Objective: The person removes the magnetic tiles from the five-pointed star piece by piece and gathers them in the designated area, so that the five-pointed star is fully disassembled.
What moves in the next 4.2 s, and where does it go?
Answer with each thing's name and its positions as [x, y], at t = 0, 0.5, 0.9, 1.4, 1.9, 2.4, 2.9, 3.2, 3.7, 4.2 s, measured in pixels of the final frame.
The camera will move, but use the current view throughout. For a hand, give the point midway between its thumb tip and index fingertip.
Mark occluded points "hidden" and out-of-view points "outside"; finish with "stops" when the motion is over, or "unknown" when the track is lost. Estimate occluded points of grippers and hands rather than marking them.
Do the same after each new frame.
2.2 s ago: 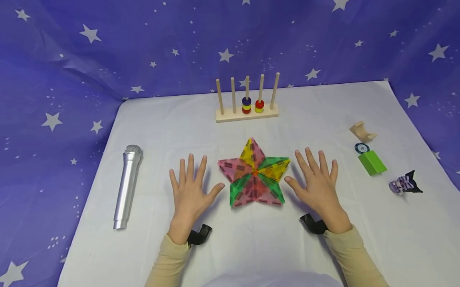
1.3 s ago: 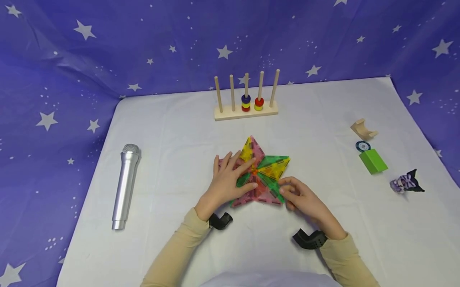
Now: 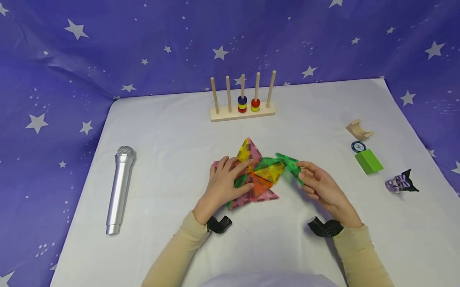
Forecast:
green triangular magnetic tile: [290, 166] [322, 129] [321, 130] stops
pink triangular magnetic tile: [263, 192] [263, 192] [263, 192] [263, 192] [261, 193] [261, 194] [263, 193] [264, 194] [272, 184] [295, 129]
right hand: [298, 170] [328, 129] [324, 131] [302, 156] [268, 201] [263, 198] [267, 195] [270, 194] [279, 184] [299, 130]

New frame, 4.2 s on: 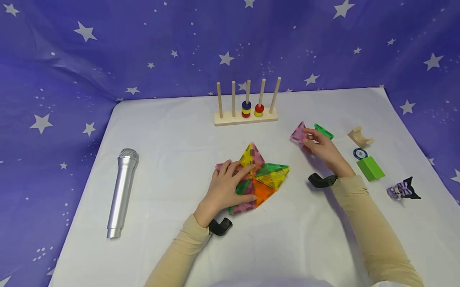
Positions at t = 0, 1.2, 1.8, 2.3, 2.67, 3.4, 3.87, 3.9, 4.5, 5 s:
orange triangular magnetic tile: [262, 191] [261, 190] [261, 190] [262, 191] [264, 194] [276, 176] [274, 133] [273, 134] stops
left hand: [255, 182] [254, 181] [254, 181] [254, 180] [254, 180] [254, 180] [250, 181] [250, 180] [242, 177] [243, 179]
right hand: [303, 135] [259, 191] [257, 192] [260, 193] [264, 195] [281, 169] [279, 128] [278, 128] [275, 135] [259, 179]

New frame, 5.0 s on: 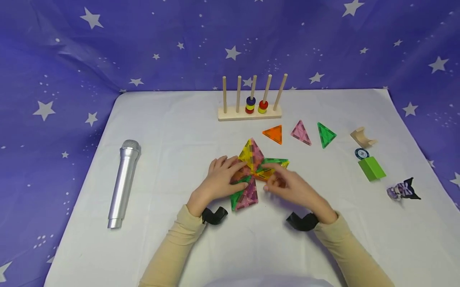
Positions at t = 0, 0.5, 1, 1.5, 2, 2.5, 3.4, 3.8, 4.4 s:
pink triangular magnetic tile: [248, 197] [249, 196] [252, 194] [253, 195] [322, 159] [328, 158] stops
right hand: [263, 175] [250, 192] [253, 191] [258, 190] [328, 157] [340, 154] [249, 188] [244, 189] [243, 197]

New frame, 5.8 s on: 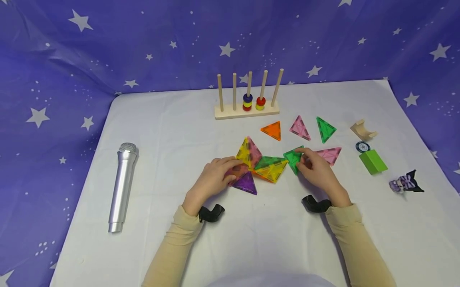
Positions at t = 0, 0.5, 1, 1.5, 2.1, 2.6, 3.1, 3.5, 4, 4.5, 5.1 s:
purple triangular magnetic tile: [246, 183] [247, 183] [244, 186] [244, 186] [325, 168] [346, 174] [339, 172] [345, 175] stops
left hand: [239, 170] [239, 170] [238, 171] [237, 171] [237, 171] [237, 171] [236, 171] [226, 167] [223, 171] [222, 173] [216, 170]
right hand: [295, 159] [253, 188] [245, 188] [249, 186] [328, 168] [352, 173] [335, 165] [256, 174] [244, 171] stops

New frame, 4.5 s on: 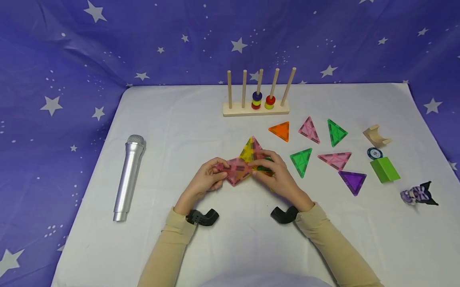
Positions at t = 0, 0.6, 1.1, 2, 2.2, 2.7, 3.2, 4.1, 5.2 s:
pink triangular magnetic tile: [234, 174] [231, 174] [232, 135] stops
pink triangular magnetic tile: [238, 163] [238, 163] [238, 163] [236, 167] [236, 166] [238, 162] [238, 163] [236, 163] [209, 143]
left hand: [227, 171] [221, 168] [223, 131] [231, 166] [233, 167] [228, 160] [228, 164] [227, 165] [201, 142]

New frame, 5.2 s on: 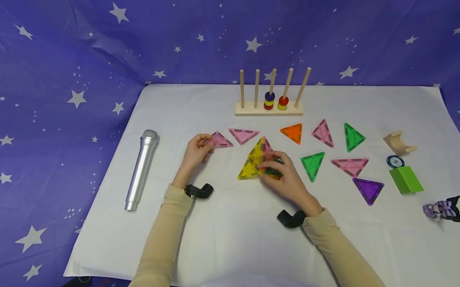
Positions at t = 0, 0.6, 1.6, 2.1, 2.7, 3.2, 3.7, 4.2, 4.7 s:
yellow triangular magnetic tile: [248, 171] [248, 171] [248, 170] [249, 166] [241, 163] [197, 132] stops
left hand: [211, 140] [210, 138] [246, 169] [243, 165] [235, 161] [193, 132] [188, 135] [249, 152] [253, 162]

